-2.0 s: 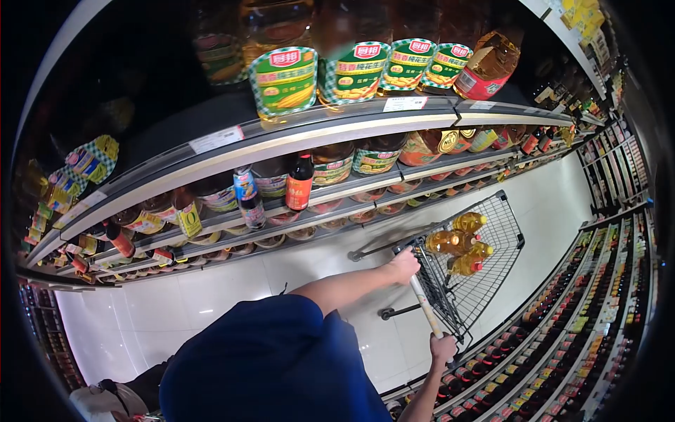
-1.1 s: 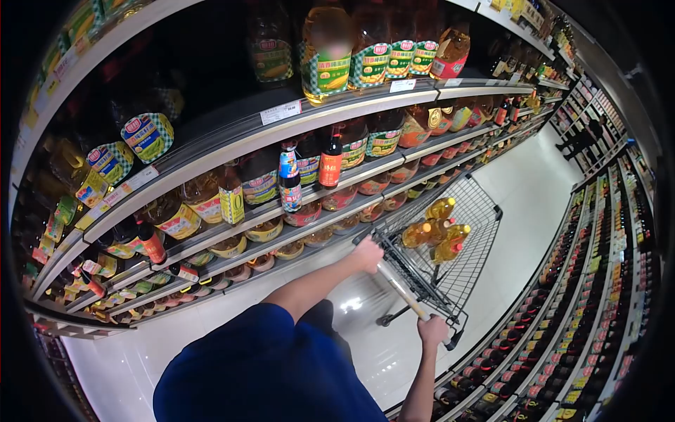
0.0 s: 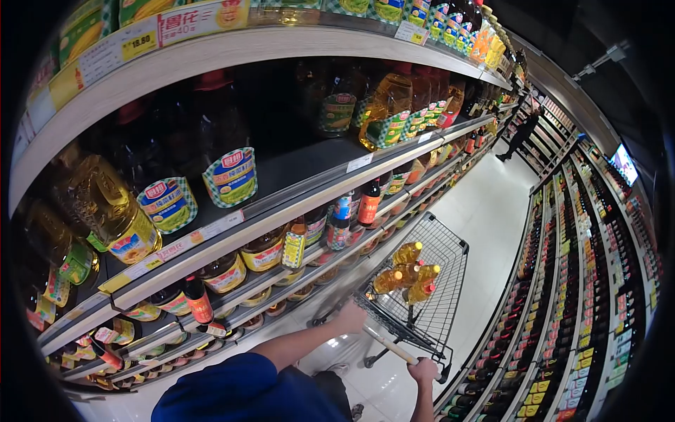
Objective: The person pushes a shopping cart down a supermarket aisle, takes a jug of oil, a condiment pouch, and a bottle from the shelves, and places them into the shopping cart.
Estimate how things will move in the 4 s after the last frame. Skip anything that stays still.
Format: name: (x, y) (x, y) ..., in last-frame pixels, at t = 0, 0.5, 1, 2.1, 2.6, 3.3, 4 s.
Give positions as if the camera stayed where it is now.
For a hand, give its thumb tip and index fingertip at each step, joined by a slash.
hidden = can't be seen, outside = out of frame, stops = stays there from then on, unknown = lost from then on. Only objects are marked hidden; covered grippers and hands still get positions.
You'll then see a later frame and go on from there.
wire shopping cart: (415, 290) (404, 296) (401, 299) (398, 303) (398, 297) (405, 297) (405, 297)
dark oil jug with red cap and blue label: (224, 146) (224, 146) (224, 146) (229, 148) (247, 161) (285, 243) (309, 314)
left hand: (357, 326)/(356, 322) (335, 338)/(338, 331) (293, 214)/(266, 191) (255, 158)/(209, 157) (279, 187)/(217, 148) (330, 323)/(273, 227) (289, 325)/(292, 296)
right hand: (409, 363)/(416, 362) (389, 380)/(397, 378) (380, 386)/(388, 385) (379, 387)/(387, 385) (379, 387)/(387, 385) (368, 346)/(374, 320) (356, 349)/(331, 333)

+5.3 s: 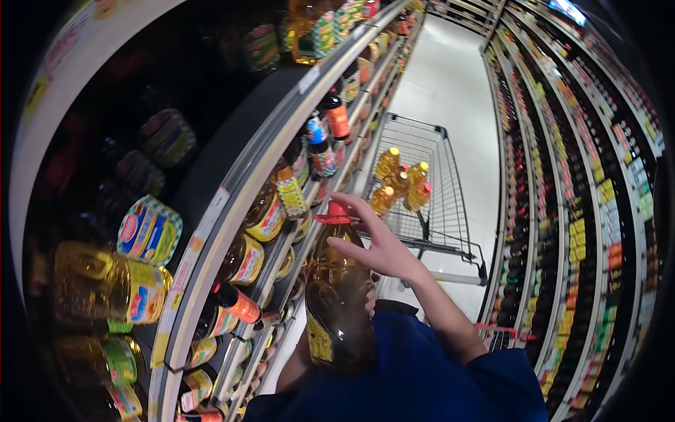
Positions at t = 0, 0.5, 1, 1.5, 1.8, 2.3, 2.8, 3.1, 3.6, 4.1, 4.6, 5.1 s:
dark oil jug with red cap and blue label: (339, 293) (366, 290) (394, 260) (441, 223) (450, 212) (455, 200) (427, 218) (431, 180) (403, 157) (421, 245) (423, 140) (450, 195)
left hand: (309, 270)/(371, 279) (353, 264)/(406, 291) (386, 253)/(411, 260) (419, 225)/(415, 230) (417, 210)/(416, 216) (419, 202)/(417, 208) (409, 205)/(407, 207) (393, 205)/(389, 198) (348, 280)/(309, 245) (464, 368)/(483, 378) (464, 278)/(336, 172) (414, 237)/(433, 211)
right hand: (334, 244)/(338, 196) (385, 206)/(359, 209) (406, 203)/(394, 214) (458, 192)/(451, 197) (467, 184)/(458, 191) (475, 171)/(471, 178) (521, 163)/(477, 132) (481, 208)/(450, 145) (489, 124)/(430, 85) (447, 70)/(296, 82) (460, 74)/(400, 56) (485, 170)/(461, 131)

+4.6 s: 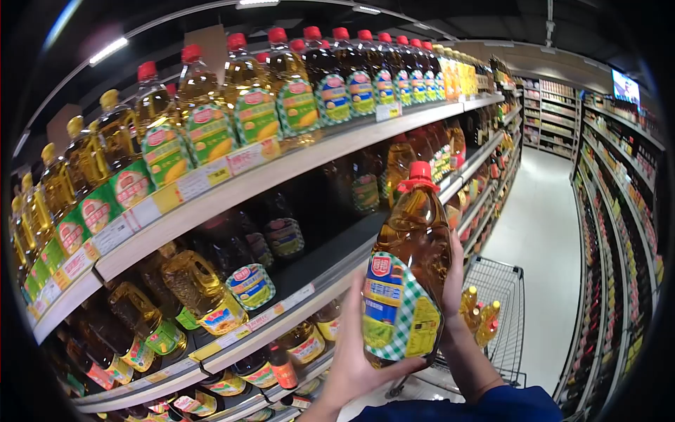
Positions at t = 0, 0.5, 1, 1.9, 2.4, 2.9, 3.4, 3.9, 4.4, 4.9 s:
wire shopping cart: (487, 322) (487, 322) (487, 322) (480, 321) (482, 320) (476, 319) (478, 317) (478, 317) (481, 314) (500, 299)
dark oil jug with red cap and blue label: (406, 274) (453, 319) (497, 324) (504, 315) (484, 328) (468, 344) stops
left hand: (420, 358)/(355, 279) (421, 345)/(451, 335) (475, 345)/(507, 363) (433, 355)/(432, 355) (434, 358)/(433, 358) (438, 356)/(435, 356) (439, 357)/(435, 357) (446, 362)/(441, 363) (457, 356)/(448, 358) (487, 342)/(476, 346)
right hand: (452, 235)/(418, 226) (480, 301)/(478, 274) (531, 291)/(507, 285) (506, 302)/(509, 301) (480, 326)/(486, 321) (465, 352)/(469, 337) (486, 358)/(489, 352) (493, 371)/(501, 362) (499, 375)/(511, 359) (527, 348)/(534, 335)

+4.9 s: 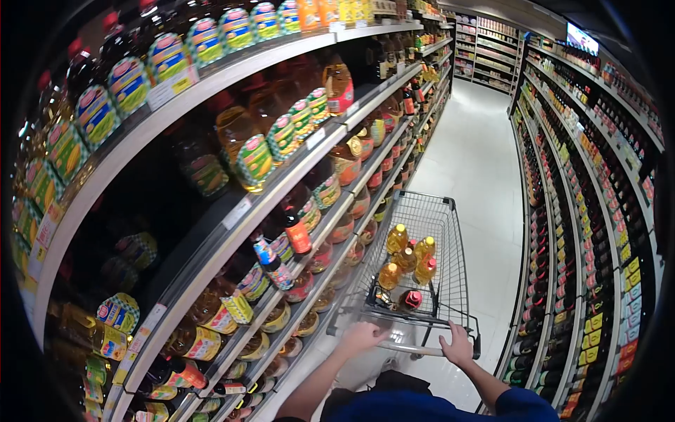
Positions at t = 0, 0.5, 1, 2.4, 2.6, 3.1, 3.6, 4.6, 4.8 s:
wire shopping cart: (413, 266) (460, 246) (475, 226) (467, 154) (473, 149) (485, 137) (486, 131) (470, 113) (470, 110)
left hand: (386, 335)/(375, 337) (404, 299)/(398, 302) (418, 271)/(410, 277) (455, 194)/(450, 198) (464, 187)/(457, 191) (474, 173)/(468, 179) (481, 162)/(475, 169) (473, 139)/(469, 144) (473, 135)/(470, 139)
right hand: (441, 340)/(452, 323) (467, 311)/(476, 304) (475, 291)/(479, 297) (491, 210)/(494, 217) (494, 202)/(497, 208) (502, 182)/(504, 188) (506, 167)/(509, 171) (501, 147)/(503, 150) (499, 144)/(502, 149)

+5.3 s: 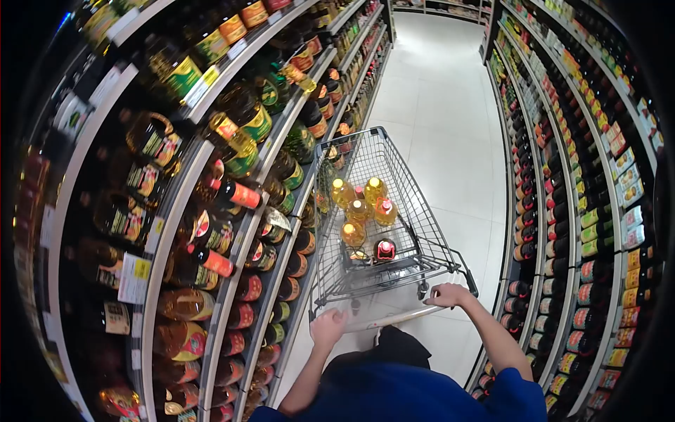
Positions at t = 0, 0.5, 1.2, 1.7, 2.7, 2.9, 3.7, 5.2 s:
wire shopping cart: (371, 219) (382, 182) (382, 124) (392, 95) (412, 61) (412, 55) (392, 38) (431, 13)
left hand: (345, 311)/(338, 321) (344, 261)/(338, 270) (349, 186)/(344, 193) (361, 147)/(357, 154) (391, 95)/(389, 100) (392, 87)/(389, 93) (379, 60)/(378, 63) (434, 33)/(434, 37)
right hand: (425, 304)/(436, 301) (428, 255)/(438, 256) (427, 186)/(436, 190) (431, 144)/(439, 150) (446, 87)/(451, 92) (446, 80)/(450, 85) (430, 60)/(434, 65) (443, 27)/(444, 26)

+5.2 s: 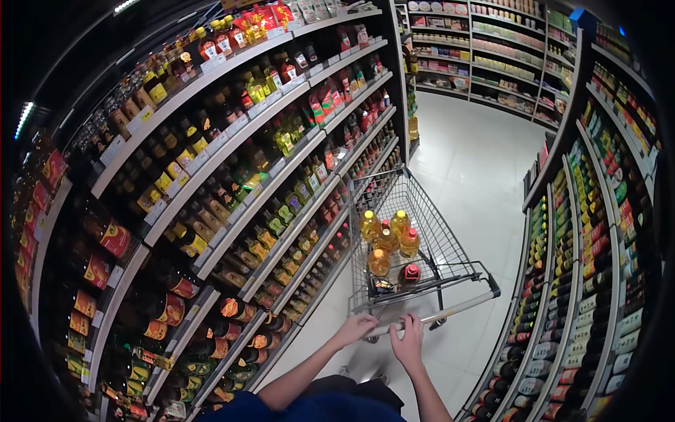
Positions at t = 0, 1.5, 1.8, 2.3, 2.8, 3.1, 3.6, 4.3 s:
wire shopping cart: (406, 245) (426, 190) (435, 183) (437, 173) (415, 156) (409, 150) (413, 152) (409, 145)
left hand: (373, 324)/(374, 325) (381, 212)/(373, 202) (381, 221)/(376, 219) (378, 231)/(376, 234) (375, 205)/(375, 208) (365, 204)/(364, 208) (372, 198)/(371, 203) (376, 207)/(375, 213)
right hand: (392, 328)/(402, 319) (464, 259)/(474, 265) (473, 241)/(482, 246) (481, 221)/(490, 227) (452, 171)/(457, 174) (413, 163)/(416, 165) (399, 177)/(400, 180) (387, 171)/(388, 174)

